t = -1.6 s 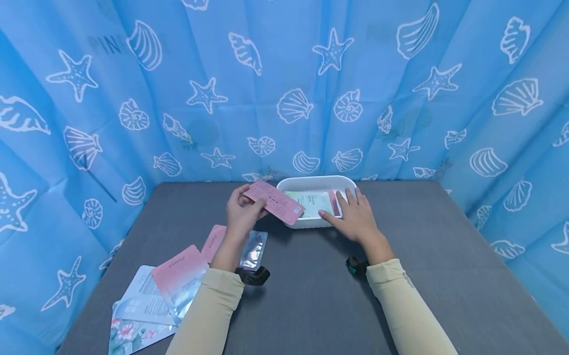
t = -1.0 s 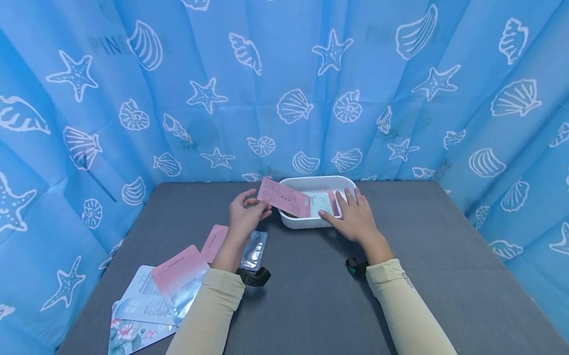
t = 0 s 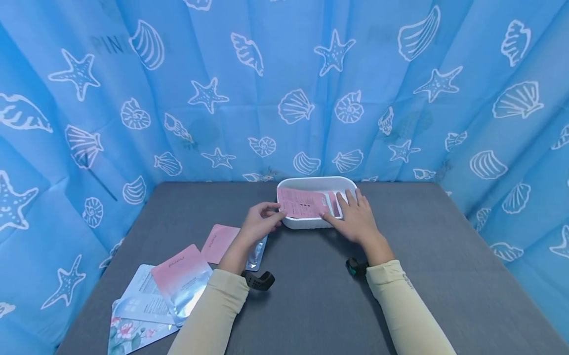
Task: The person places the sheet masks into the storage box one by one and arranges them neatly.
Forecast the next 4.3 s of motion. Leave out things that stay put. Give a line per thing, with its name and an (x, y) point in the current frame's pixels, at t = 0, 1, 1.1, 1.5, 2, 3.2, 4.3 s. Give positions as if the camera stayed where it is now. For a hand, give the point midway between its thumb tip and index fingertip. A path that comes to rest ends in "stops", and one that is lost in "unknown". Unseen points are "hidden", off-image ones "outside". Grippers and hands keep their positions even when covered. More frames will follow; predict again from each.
left hand: (287, 208) (290, 217) (290, 217) (294, 218) (295, 218) (236, 219) (183, 257)

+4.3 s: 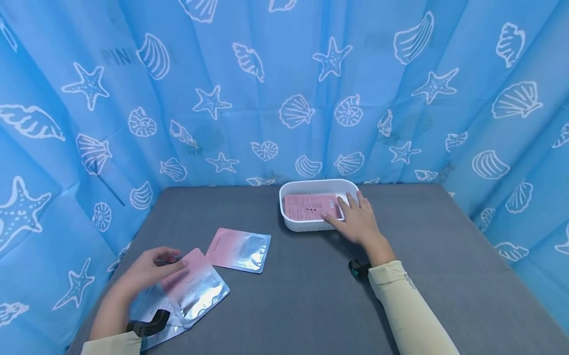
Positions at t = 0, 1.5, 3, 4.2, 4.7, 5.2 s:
pink and silver sheet mask packet: (192, 285) (199, 281) (215, 244) (238, 222) (255, 215) (264, 205)
left hand: (188, 259) (192, 269) (208, 232) (233, 212) (250, 205) (257, 196)

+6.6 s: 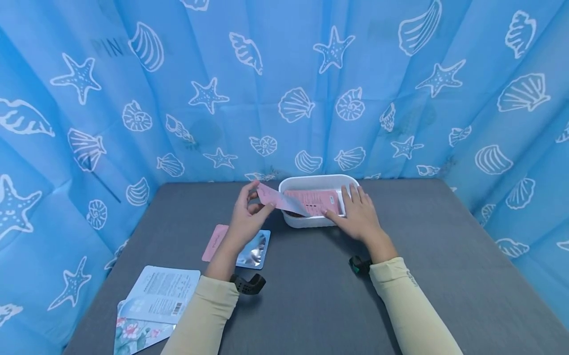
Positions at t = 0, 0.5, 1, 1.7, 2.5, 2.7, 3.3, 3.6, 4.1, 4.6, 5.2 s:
pink and silver sheet mask packet: (283, 201) (282, 199) (293, 200) (303, 200) (308, 200) stops
left hand: (272, 191) (268, 191) (266, 194) (290, 214) (294, 218) (295, 219) (291, 217) (272, 209) (231, 214) (226, 228) (233, 232)

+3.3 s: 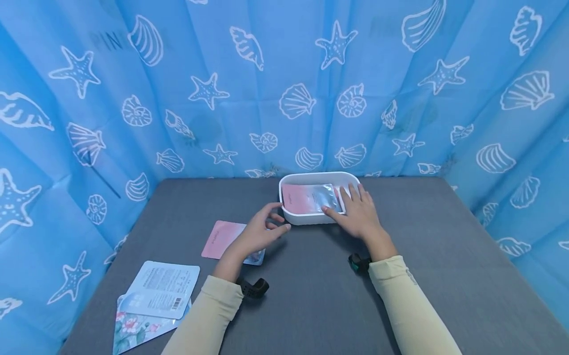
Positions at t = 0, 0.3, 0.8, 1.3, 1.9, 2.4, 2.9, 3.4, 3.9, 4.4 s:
pink and silver sheet mask packet: (228, 241) (228, 241) (228, 241) (228, 241) (235, 244) (236, 243) (236, 244) (241, 244) (241, 239) (243, 236)
left hand: (291, 214) (271, 206) (230, 211) (225, 224) (233, 229) (234, 231) (235, 233) (236, 235) (235, 226) (236, 219)

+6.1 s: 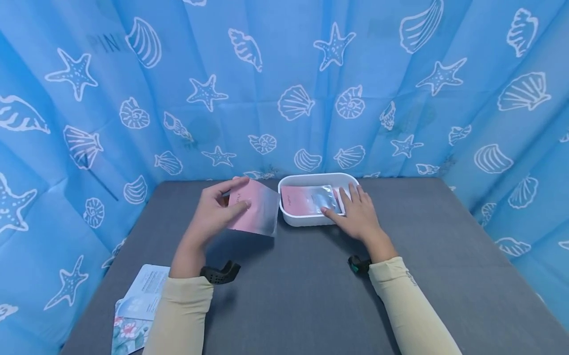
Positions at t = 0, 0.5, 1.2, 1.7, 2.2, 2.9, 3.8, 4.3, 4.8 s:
pink and silver sheet mask packet: (253, 207) (270, 197) (282, 204) (288, 201) (288, 199) (293, 198) (305, 197) stops
left hand: (254, 191) (267, 181) (271, 189) (275, 187) (274, 194) (278, 202) (288, 206) (290, 208) (266, 207)

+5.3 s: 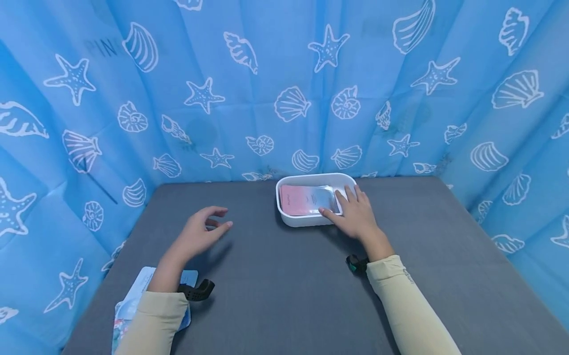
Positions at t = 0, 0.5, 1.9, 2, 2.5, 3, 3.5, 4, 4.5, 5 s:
pale blue sheet mask packet with barcode: (141, 289) (141, 289) (141, 289) (141, 289) (159, 292) (161, 289) (170, 288) (184, 282) (213, 273) (233, 266)
left hand: (234, 216) (213, 228) (165, 261) (162, 264) (157, 275) (158, 279) (169, 276) (185, 269) (210, 258) (228, 245)

